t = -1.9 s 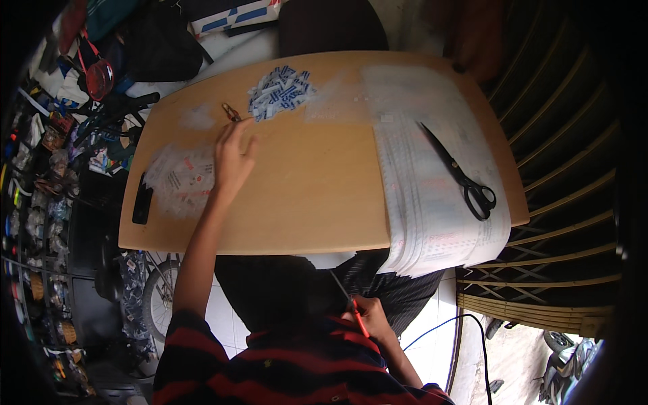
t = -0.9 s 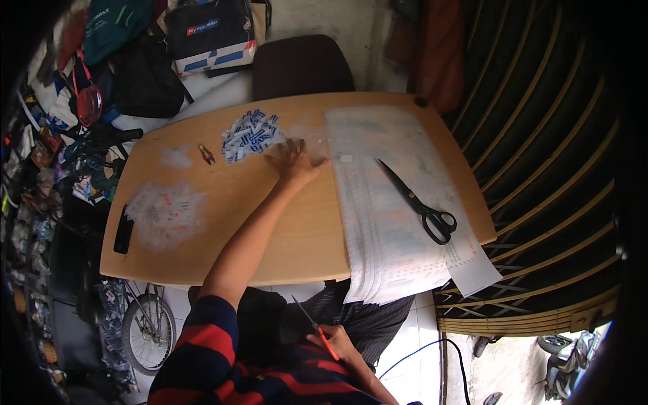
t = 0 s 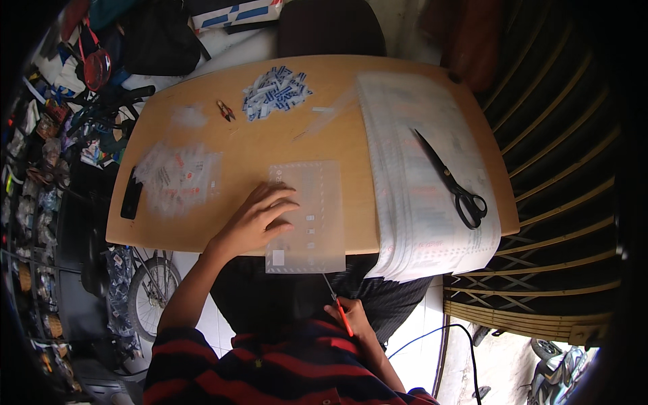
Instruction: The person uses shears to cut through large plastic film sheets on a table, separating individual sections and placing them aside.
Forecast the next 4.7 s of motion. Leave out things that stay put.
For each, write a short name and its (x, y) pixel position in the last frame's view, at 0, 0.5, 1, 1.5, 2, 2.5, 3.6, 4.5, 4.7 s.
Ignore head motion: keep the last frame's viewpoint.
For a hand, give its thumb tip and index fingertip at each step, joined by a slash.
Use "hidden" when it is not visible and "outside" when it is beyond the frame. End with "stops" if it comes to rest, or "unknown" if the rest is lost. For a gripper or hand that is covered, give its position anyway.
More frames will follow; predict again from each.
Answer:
orange-handled shears: (339, 307) (348, 324) (345, 327) (338, 322) (337, 323) (335, 324) (326, 324) (319, 303) (321, 297)
translucent film sheet with striped border and icons: (305, 217) (272, 202) (273, 218) (280, 229) (279, 230) (275, 234) (278, 241) (283, 251) (282, 253)
left hand: (288, 226)/(294, 208) (300, 253)/(303, 229) (298, 271)/(303, 262) (302, 286)/(310, 277) (300, 290)/(308, 281) (299, 292)/(303, 285) (305, 282)/(307, 286) (311, 299)/(310, 306) (309, 304)/(310, 306)
right hand: (325, 308)/(337, 313) (340, 335)/(345, 332) (333, 337)/(341, 339) (330, 329)/(332, 338) (325, 329)/(334, 342) (322, 330)/(330, 340) (316, 329)/(324, 342) (315, 307)/(315, 330) (317, 299)/(315, 330)

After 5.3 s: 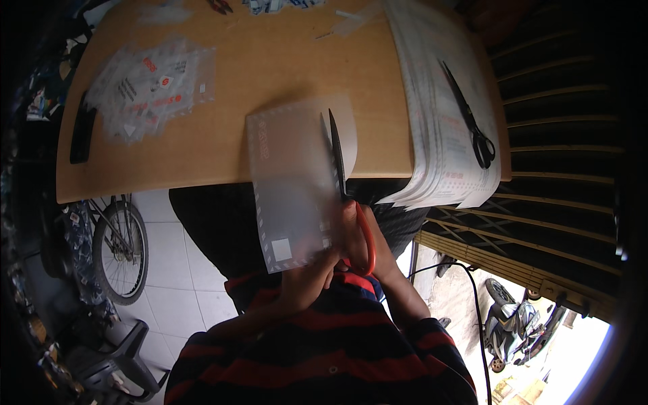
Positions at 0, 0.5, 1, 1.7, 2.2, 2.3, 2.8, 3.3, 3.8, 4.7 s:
orange-handled shears: (345, 199) (348, 116) (373, 74) (370, 198) (349, 238) (345, 237) (340, 236) stops
translucent film sheet with striped border and icons: (297, 182) (287, 151) (254, 134) (273, 148) (270, 165) (269, 170) (271, 175) (272, 174) (271, 176) (289, 191)
left hand: (338, 250)/(340, 251) (321, 227)/(319, 222) (285, 192)/(283, 186) (272, 208)/(267, 204) (243, 215)/(245, 214) (245, 220)/(247, 218) (246, 226)/(248, 225) (249, 226)/(250, 227) (249, 229)/(251, 230) (262, 242)/(260, 239)
right hand: (347, 200)/(342, 237) (361, 98)/(346, 162) (376, 59)/(361, 114) (386, 210)/(354, 215) (350, 252)/(347, 259) (350, 249)/(344, 259) (345, 248)/(338, 262) (344, 248)/(340, 263) (334, 255)/(340, 268) (346, 252)/(339, 265)

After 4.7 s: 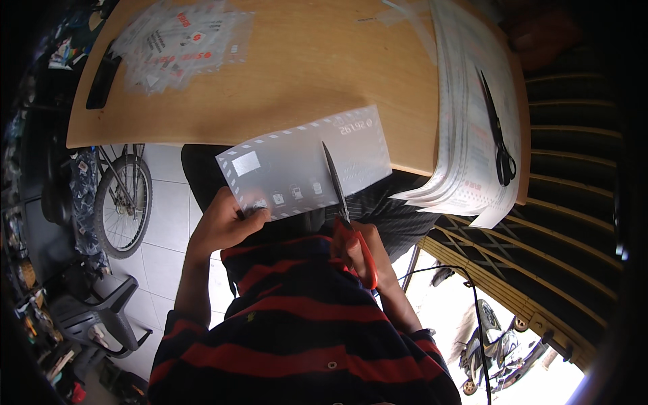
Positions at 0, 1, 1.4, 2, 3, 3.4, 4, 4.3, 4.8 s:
orange-handled shears: (348, 223) (360, 192) (360, 163) (417, 126) (434, 143) (431, 143) (434, 145) stops
translucent film sheet with striped border and icons: (306, 165) (317, 148) (304, 126) (245, 45) stops
translucent film piece with logo: hidden hidden (361, 95) (422, 87) (422, 87) (422, 87) (422, 87) (422, 87) (367, 87)
left hand: (267, 214)/(266, 210) (275, 203)/(273, 198) (270, 188)/(270, 178) (170, 52)/(162, 58) unknown
right hand: (353, 239)/(341, 252) (367, 202)/(350, 230) (367, 169)/(349, 202) (427, 123)/(396, 156) (453, 133)/(413, 173) (451, 133)/(410, 173) (453, 134)/(413, 172) (459, 139)/(415, 171) (457, 142)/(414, 174)

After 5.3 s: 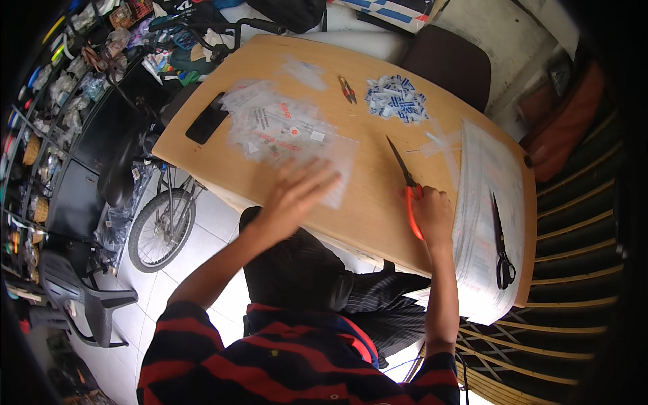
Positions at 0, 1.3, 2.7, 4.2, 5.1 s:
orange-handled shears: (411, 185) (397, 169) (401, 172) (400, 174) (438, 166)
pile of clear film pieces with red print: (273, 124) (262, 125) (280, 132) (297, 92) (294, 95)
left hand: (308, 197)/(337, 177) (260, 96)/(254, 84) (294, 132)/(275, 107) (279, 131)/(260, 105) (367, 91)/(366, 86)
right hand: (400, 191)/(421, 202) (398, 180)/(405, 181) (399, 181)/(412, 182) (396, 183)/(413, 182) (422, 168)/(439, 182)

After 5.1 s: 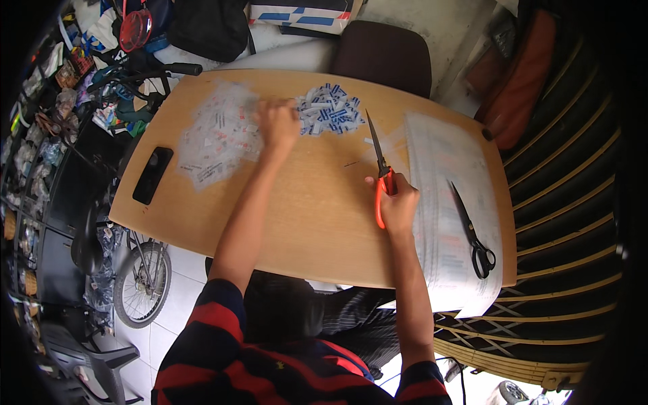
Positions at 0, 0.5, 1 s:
orange-handled shears: (383, 172) (372, 175) (464, 222)
small thread snips: (280, 118) (285, 119) (298, 112)
left hand: (296, 111)/(294, 105) (283, 120)/(290, 111) (347, 134)/(346, 124)
right hand: (366, 179)/(388, 188) (360, 185)/(382, 187) (454, 230)/(468, 224)

